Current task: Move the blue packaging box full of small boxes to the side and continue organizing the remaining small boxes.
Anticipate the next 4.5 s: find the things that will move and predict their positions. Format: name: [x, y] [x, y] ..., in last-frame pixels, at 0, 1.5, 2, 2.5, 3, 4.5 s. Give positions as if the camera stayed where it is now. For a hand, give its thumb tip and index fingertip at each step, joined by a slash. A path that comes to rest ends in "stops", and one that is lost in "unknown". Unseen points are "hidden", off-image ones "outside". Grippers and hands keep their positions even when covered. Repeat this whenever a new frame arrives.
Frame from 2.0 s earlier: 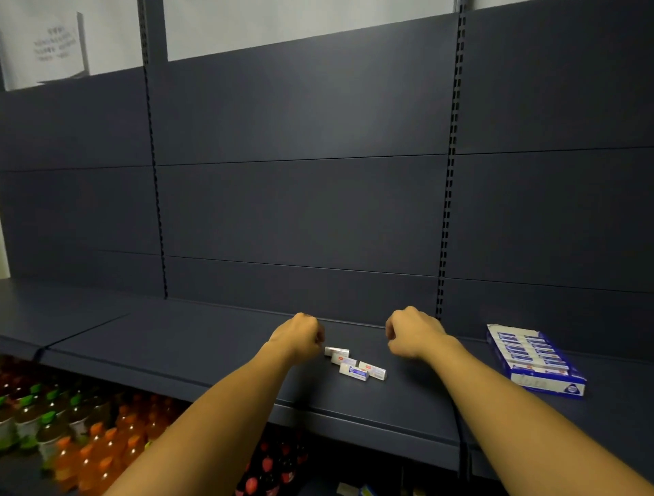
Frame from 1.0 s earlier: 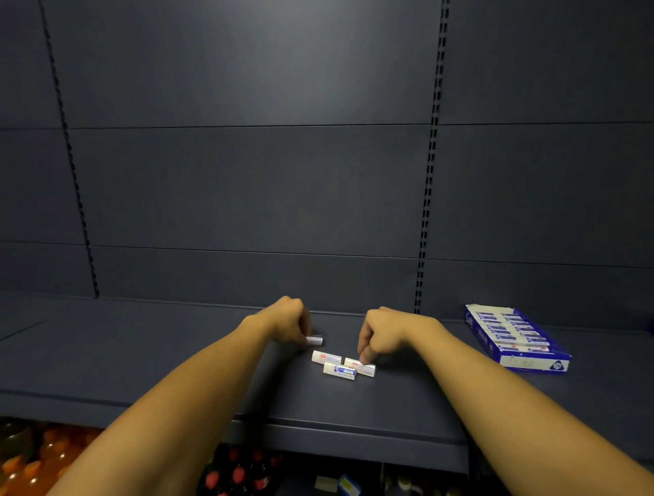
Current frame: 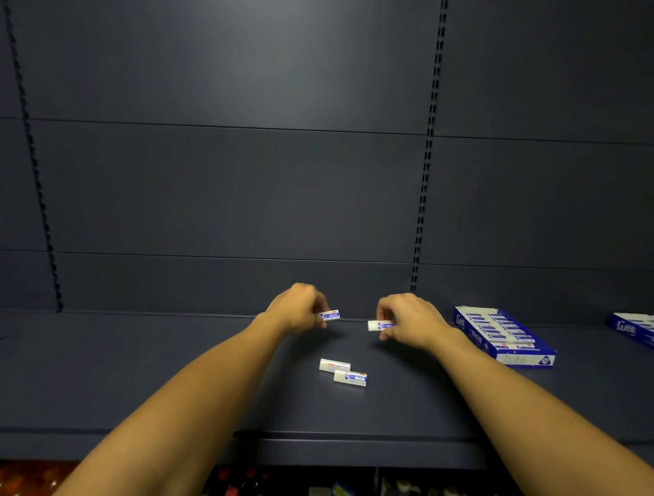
small white and blue box: [328, 315] [471, 340] [480, 328] [496, 325] [499, 331] [505, 343]
small white and blue box: [381, 325] [572, 360] [563, 334] [532, 326] [528, 332] [528, 339]
left hand: [324, 323]/[326, 315] [459, 340]/[461, 336] [475, 328]/[469, 324] [498, 332]/[489, 323] [497, 336]/[492, 324] [501, 346]/[497, 336]
right hand: [381, 337]/[382, 322] [567, 363]/[566, 352] [556, 338]/[556, 327] [527, 332]/[522, 322] [523, 339]/[522, 328] [524, 345]/[521, 331]

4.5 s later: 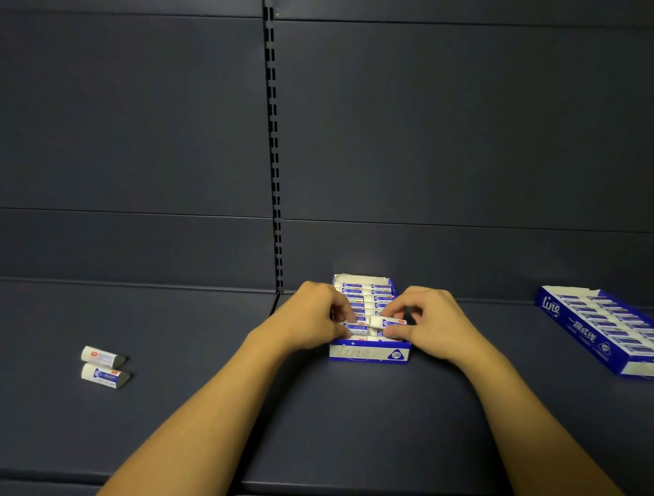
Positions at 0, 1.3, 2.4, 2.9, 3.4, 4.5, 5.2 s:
small white and blue box: [101, 358] [101, 358] [101, 358] [101, 358] [107, 357] [71, 323] [88, 312]
small white and blue box: [103, 376] [103, 376] [103, 376] [103, 376] [103, 376] [88, 382] [104, 345]
left hand: [351, 331]/[353, 317] [288, 294]/[296, 293] [11, 343]/[48, 333] [41, 349]/[69, 337] [87, 356]/[111, 343] [60, 332]/[69, 320] [77, 320]/[81, 311]
right hand: [383, 331]/[384, 312] [366, 299]/[357, 293] [216, 345]/[212, 334] [180, 343]/[174, 335] [182, 319]/[175, 322] [88, 357]/[101, 359] [100, 363]/[118, 344]

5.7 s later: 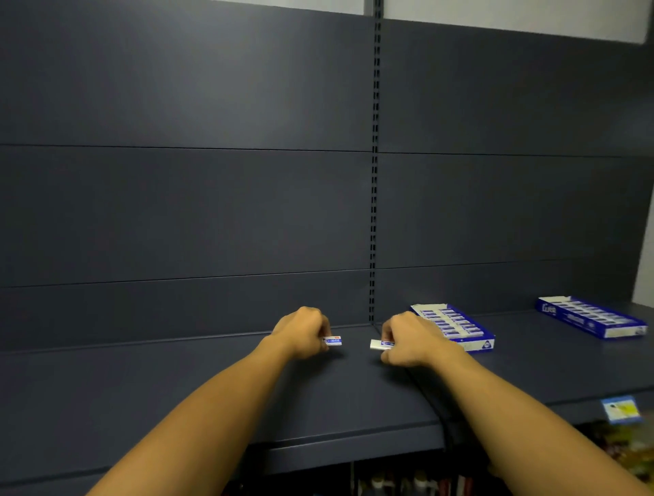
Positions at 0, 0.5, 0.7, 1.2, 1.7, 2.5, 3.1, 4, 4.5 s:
small white and blue box: [332, 341] [398, 336] [422, 334] [447, 333] [439, 311] [443, 322] [455, 333] stops
small white and blue box: [382, 345] [468, 342] [500, 339] [512, 333] [485, 311] [467, 317] [466, 324] [471, 330] [472, 334]
left hand: [326, 345]/[326, 340] [393, 341]/[391, 333] [418, 340]/[415, 331] [441, 336]/[436, 327] [434, 313]/[430, 307] [445, 326]/[441, 317] [458, 334]/[451, 328] [451, 335]/[448, 332] [450, 334]/[449, 332]
right hand: [387, 356]/[389, 350] [482, 348]/[476, 341] [510, 345]/[506, 333] [519, 338]/[514, 326] [487, 315]/[483, 306] [471, 321]/[467, 313] [470, 327]/[467, 317] [474, 329]/[472, 322] [476, 334]/[472, 326]

